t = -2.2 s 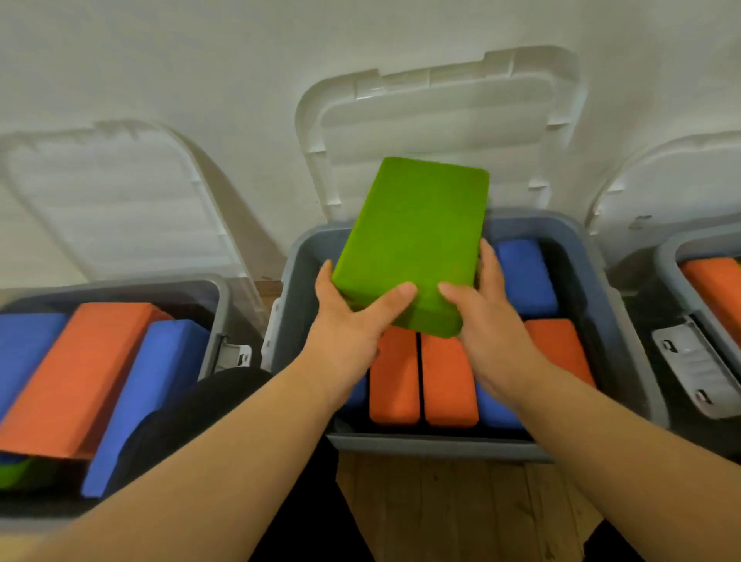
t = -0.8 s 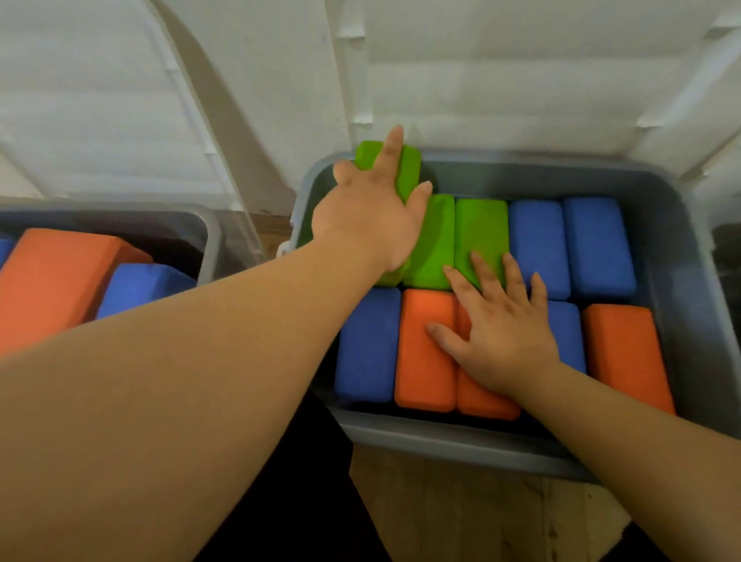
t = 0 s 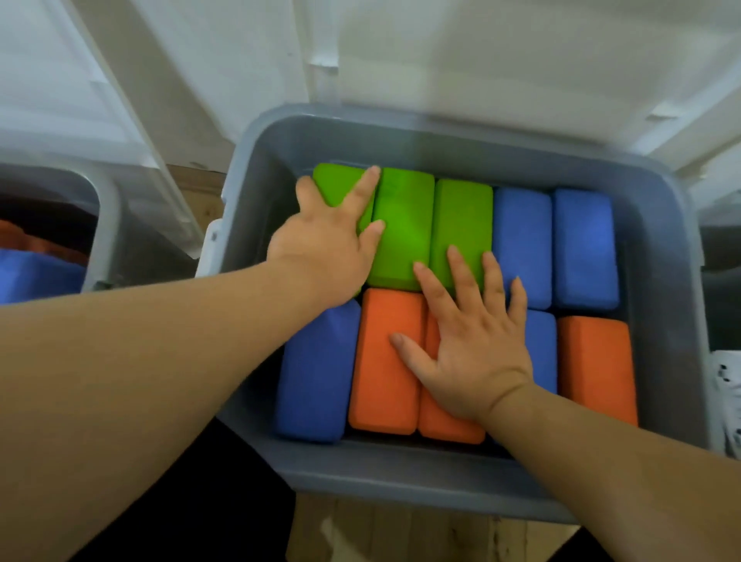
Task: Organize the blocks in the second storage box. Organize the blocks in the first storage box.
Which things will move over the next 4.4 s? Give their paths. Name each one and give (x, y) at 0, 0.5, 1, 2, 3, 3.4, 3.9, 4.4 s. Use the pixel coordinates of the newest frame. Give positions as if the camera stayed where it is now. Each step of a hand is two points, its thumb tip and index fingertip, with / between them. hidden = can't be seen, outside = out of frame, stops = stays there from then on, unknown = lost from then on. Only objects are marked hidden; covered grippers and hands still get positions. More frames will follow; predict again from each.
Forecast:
blue foam block: (37, 276) (37, 276) (37, 276) (17, 375) outside outside outside outside
orange foam block: (23, 238) (23, 238) (23, 238) (23, 238) (23, 238) (30, 326) outside outside
left hand: (377, 220)/(369, 164) (385, 229)/(377, 173) (54, 551)/(24, 377) outside outside outside outside outside
right hand: (395, 333)/(419, 261) (399, 329)/(424, 259) (283, 425)/(335, 310) outside outside outside outside/(55, 257) (46, 294)/(99, 266)

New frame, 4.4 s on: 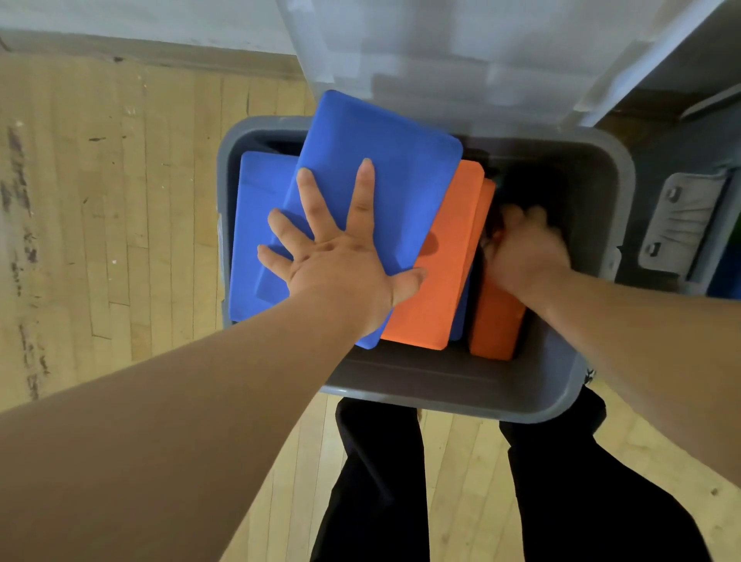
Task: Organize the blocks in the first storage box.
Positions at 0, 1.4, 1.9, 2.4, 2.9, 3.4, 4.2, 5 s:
blue foam block: (361, 209) (360, 231) (469, 258) outside (710, 305) (635, 270) (535, 209) (514, 216)
orange foam block: (500, 301) (505, 328) (502, 335) stops
left hand: (423, 269)/(362, 162) (428, 278)/(367, 173) (470, 367)/(473, 194) (464, 326)/(442, 211) (431, 319)/(439, 224) (435, 318)/(437, 223) (436, 314)/(437, 221) (400, 301)/(369, 211)
right hand: (486, 237)/(508, 210) (500, 338)/(529, 284) (542, 192)/(539, 114) (707, 300)/outside (611, 329)/outside (574, 268)/(713, 153) (495, 331)/(521, 195) (461, 280)/(502, 200)

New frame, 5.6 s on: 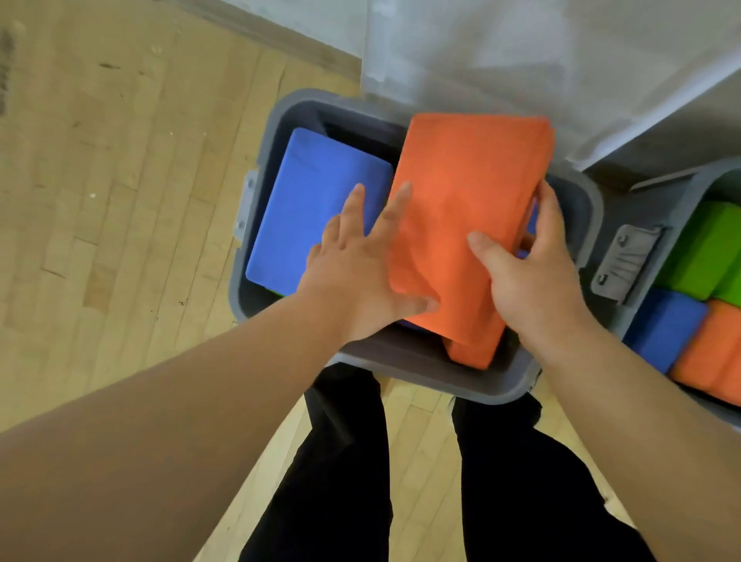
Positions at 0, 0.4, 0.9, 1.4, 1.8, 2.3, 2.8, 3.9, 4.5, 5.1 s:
orange foam block: (465, 226) (301, 190) (321, 188) (321, 202) (334, 278) stops
orange foam block: hidden (421, 242) (417, 254) (463, 268) (400, 205) (324, 189) (332, 193) (337, 215) (325, 230) (311, 238)
blue foam block: (427, 305) (427, 305) (427, 305) (427, 305) (427, 305) (427, 305) (427, 305) (416, 272) (532, 257) (582, 237)
left hand: (435, 305)/(407, 180) (359, 270)/(330, 155) (385, 255)/(355, 156) (397, 272)/(347, 149) (413, 294)/(376, 101) (387, 240)/(341, 115) (386, 234)/(364, 124) (395, 239)/(402, 149) (397, 270)/(395, 161) (389, 268)/(382, 156)
right hand: (474, 225)/(543, 170) (395, 212)/(412, 183) (429, 254)/(444, 170) (502, 250)/(531, 158) (449, 118)/(456, 37) (395, 131)/(405, 88) (407, 142)/(417, 108) (403, 263)/(430, 191) (547, 283)/(641, 209) (579, 263)/(696, 188)

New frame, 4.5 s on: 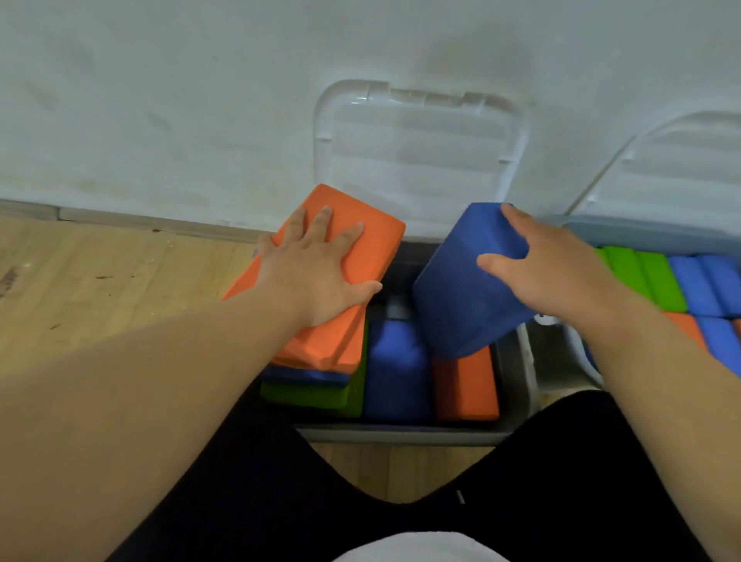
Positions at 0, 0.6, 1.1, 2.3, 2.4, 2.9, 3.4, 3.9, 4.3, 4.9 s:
orange foam block: (318, 272) (310, 276) (307, 273) (296, 321) stops
blue foam block: (475, 282) (499, 262) (488, 289) (398, 162) (349, 177) (323, 210) (337, 205) (321, 200) (319, 209) (316, 227)
blue foam block: (397, 371) (397, 371) (397, 371) (397, 371) (397, 371) (397, 371) (403, 367) (400, 361) (393, 362) (425, 377)
left hand: (380, 282)/(358, 216) (374, 279)/(349, 214) (370, 272)/(344, 209) (398, 140)/(367, 40) (387, 162)/(359, 71) (364, 223)/(355, 169) (372, 216)/(362, 176) (347, 211)/(340, 173) (354, 216)/(344, 174) (363, 221)/(353, 181)
right hand: (483, 256)/(508, 201) (498, 249)/(528, 190) (481, 228)/(495, 192) (490, 25)/outside (434, 87)/(443, 63) (403, 312)/(413, 284) (378, 344)/(392, 301) (376, 342)/(386, 294) (380, 354)/(362, 312) (412, 354)/(429, 330)

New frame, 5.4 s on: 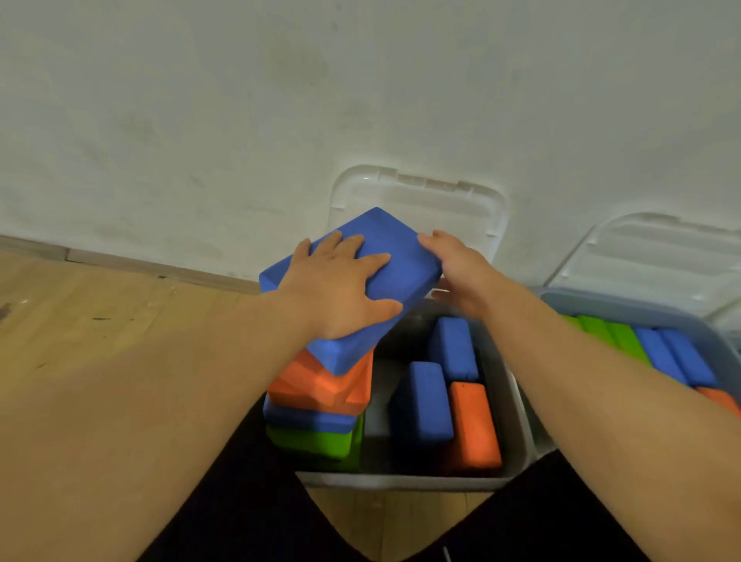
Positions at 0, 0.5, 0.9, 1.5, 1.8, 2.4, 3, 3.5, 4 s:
orange foam block: (315, 377) (328, 313) (327, 313) (311, 311) (316, 309) (337, 297) (443, 311) (446, 320) (419, 326)
blue foam block: (353, 284) (487, 237) (443, 319) (401, 408) (384, 408) (391, 409) stops
left hand: (397, 299)/(386, 252) (370, 337)/(353, 285) (364, 338)/(353, 287) (341, 328)/(329, 280) (347, 330)/(336, 282) (353, 332)/(335, 275) (351, 374)/(342, 326) stops
right hand: (419, 234)/(424, 236) (525, 238)/(577, 215) (444, 315)/(461, 273) (383, 437)/(406, 390) (395, 430)/(389, 396) (382, 253)/(382, 254) (443, 345)/(483, 295) (448, 321)/(477, 281) (399, 306)/(424, 276)

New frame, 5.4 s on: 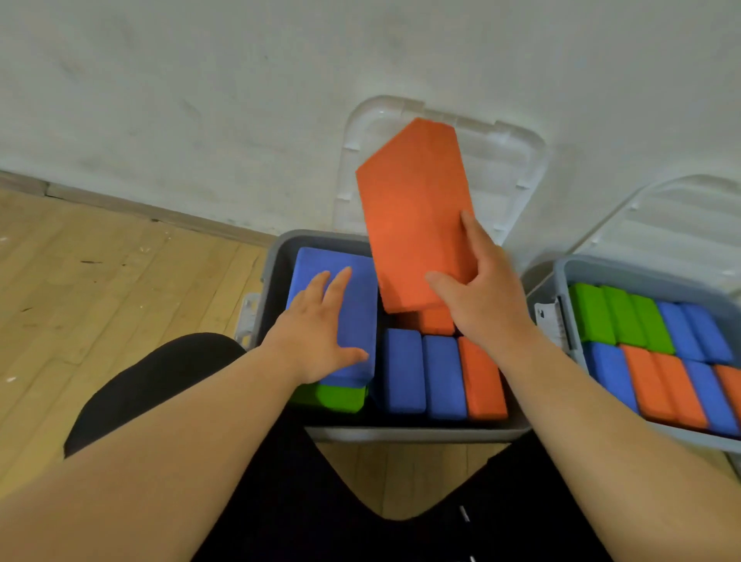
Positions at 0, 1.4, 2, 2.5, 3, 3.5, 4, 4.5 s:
orange foam block: (417, 218) (402, 280) (396, 295) (402, 294) stops
blue foam block: (333, 313) (333, 313) (333, 313) (341, 314) (458, 310) (458, 313) (474, 326) (450, 302)
green foam block: (330, 397) (330, 397) (330, 397) (330, 397) (330, 397) (363, 343) (466, 272) (538, 313)
left hand: (368, 353)/(345, 267) (354, 350)/(349, 300) (353, 357)/(345, 305) (340, 365)/(315, 304) (441, 378)/(437, 319) (350, 369)/(304, 327) (406, 280)/(357, 234) (378, 331)/(357, 285)
right hand: (433, 271)/(468, 209) (394, 275)/(402, 252) (388, 280)/(399, 256) (376, 334)/(391, 303) (452, 322)/(478, 297) (451, 320)/(479, 295) (506, 272)/(516, 258) (454, 316)/(461, 282)

